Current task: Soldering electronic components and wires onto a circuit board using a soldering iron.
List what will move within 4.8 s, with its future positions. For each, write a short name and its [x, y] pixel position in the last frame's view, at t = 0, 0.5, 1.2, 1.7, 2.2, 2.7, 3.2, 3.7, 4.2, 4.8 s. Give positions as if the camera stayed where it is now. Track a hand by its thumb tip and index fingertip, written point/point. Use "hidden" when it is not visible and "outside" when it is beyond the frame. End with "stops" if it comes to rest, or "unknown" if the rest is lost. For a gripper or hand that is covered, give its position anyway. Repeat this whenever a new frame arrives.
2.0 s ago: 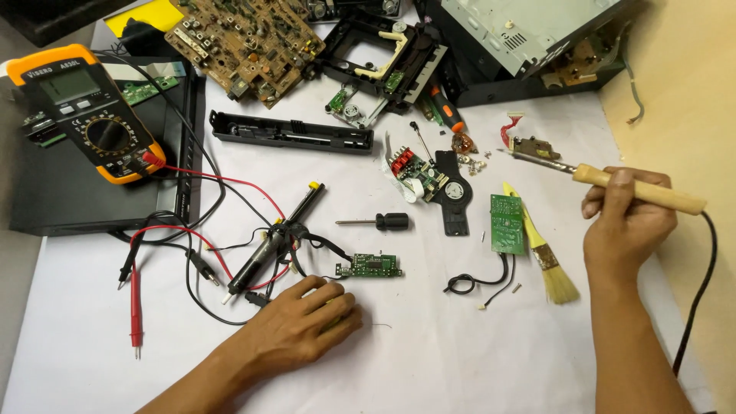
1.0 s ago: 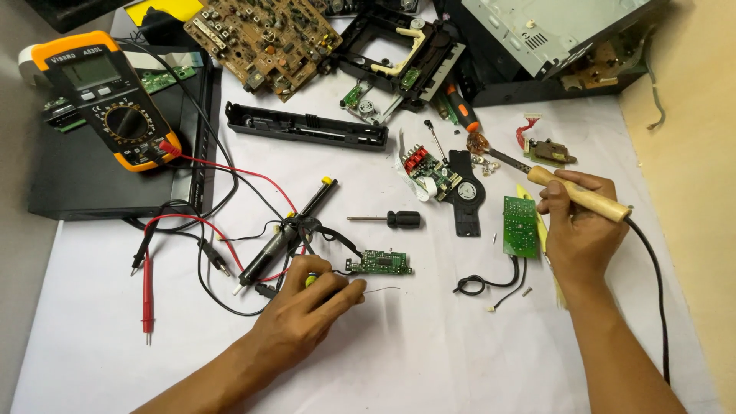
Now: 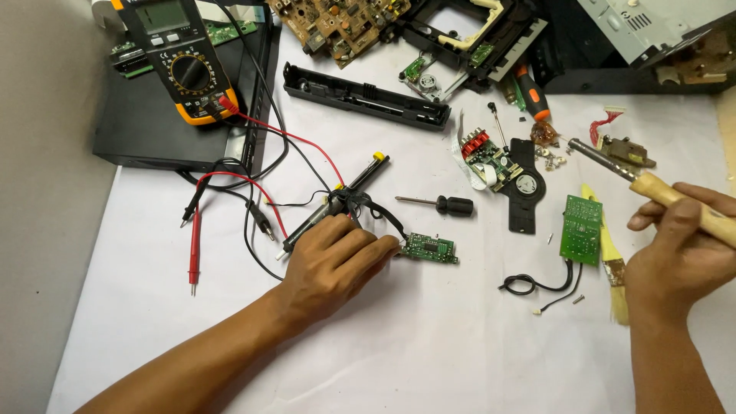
wooden-handled soldering iron: [655, 189] [552, 234] [535, 235] [542, 230] [544, 232] [534, 240] [532, 241] [529, 243] stops
left hand: [395, 245]/[394, 239] [403, 240]/[397, 236] [406, 237]/[405, 236] [384, 239]/[388, 235] [400, 235]/[401, 234] [407, 233]/[404, 232] stops
right hand: [694, 196]/[679, 191] [586, 219]/[570, 231] [563, 219]/[547, 232] [573, 217]/[559, 227] [573, 220]/[557, 229] [562, 229]/[549, 235] [559, 231]/[548, 235] [554, 233]/[543, 236] stops

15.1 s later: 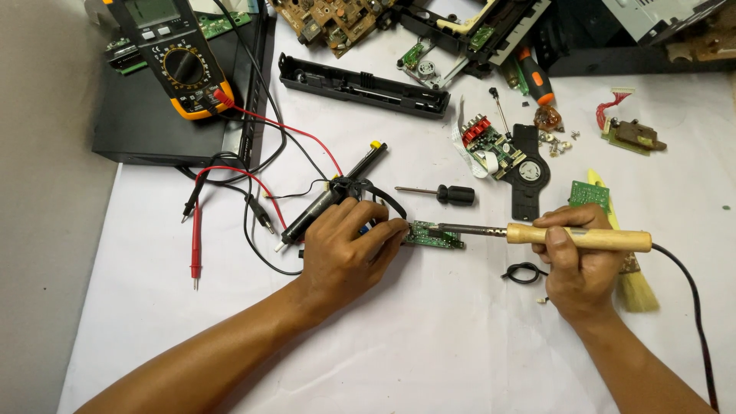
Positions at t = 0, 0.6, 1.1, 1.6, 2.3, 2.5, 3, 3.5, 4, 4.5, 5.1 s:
wooden-handled soldering iron: [530, 235] [531, 235] [594, 212] [656, 171] [660, 167] [663, 185] [550, 227] [537, 229] [534, 229] stops
right hand: [556, 225]/[549, 226] [555, 224]/[548, 227] [630, 205]/[616, 211] [683, 166]/[683, 172] [695, 167]/[693, 167] [712, 177]/[680, 188] [575, 215]/[563, 221] [562, 218]/[556, 222] [560, 219]/[552, 223] stops

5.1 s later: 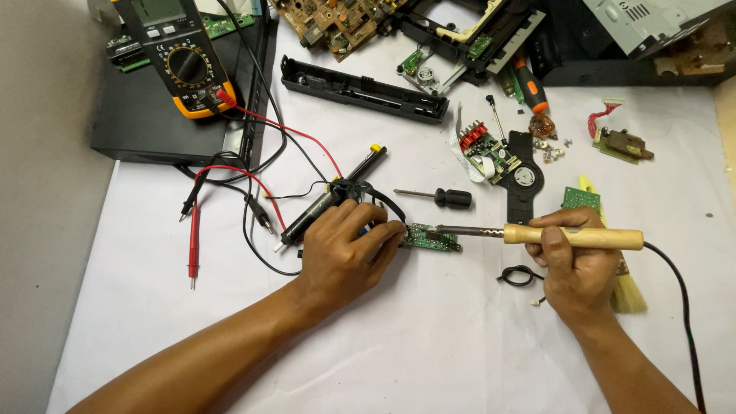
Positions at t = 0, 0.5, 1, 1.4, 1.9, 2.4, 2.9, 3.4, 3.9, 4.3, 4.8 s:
wooden-handled soldering iron: [527, 235] [528, 235] [539, 235] [552, 221] [572, 215] [552, 224] [544, 233] [538, 233] [537, 232] [536, 225] [536, 220]
small spool of solder wire: [362, 232] [365, 235] [374, 263] hidden hidden hidden hidden hidden hidden hidden hidden
small narrow green circuit board with black ribbon cable: [431, 238] [433, 239] [436, 237] [437, 236] [439, 236] [440, 252] stops
left hand: [404, 223]/[397, 226] [404, 227]/[399, 230] [407, 259]/[399, 259] [415, 263]/[392, 267] [400, 229]/[406, 234] [390, 232]/[411, 234] [392, 231]/[411, 234] [390, 230]/[410, 234] [392, 230]/[411, 235] stops
right hand: [551, 226]/[542, 228] [553, 228]/[545, 228] [566, 226]/[555, 230] [563, 220]/[566, 215] [595, 208]/[582, 210] [566, 214]/[561, 219] [556, 226]/[556, 224] [550, 226]/[550, 224] [548, 223]/[546, 221] [549, 217]/[546, 218] [546, 211]/[542, 214]

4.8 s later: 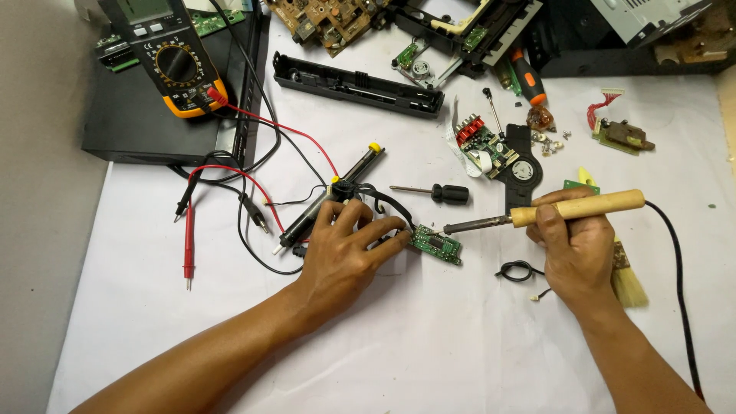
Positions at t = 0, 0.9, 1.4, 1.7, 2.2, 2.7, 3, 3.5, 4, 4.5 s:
wooden-handled soldering iron: [534, 214] [532, 211] [638, 170] [620, 157] [613, 160] [616, 162] [613, 161] [615, 161] [615, 161] [673, 173]
right hand: [544, 205]/[540, 208] [543, 198]/[539, 206] [663, 171]/[664, 170] [633, 159]/[641, 155] [623, 162]/[634, 157] [627, 162]/[638, 158] [623, 162]/[632, 158] [625, 162]/[634, 157] [625, 162]/[635, 159] [716, 177]/[696, 179]

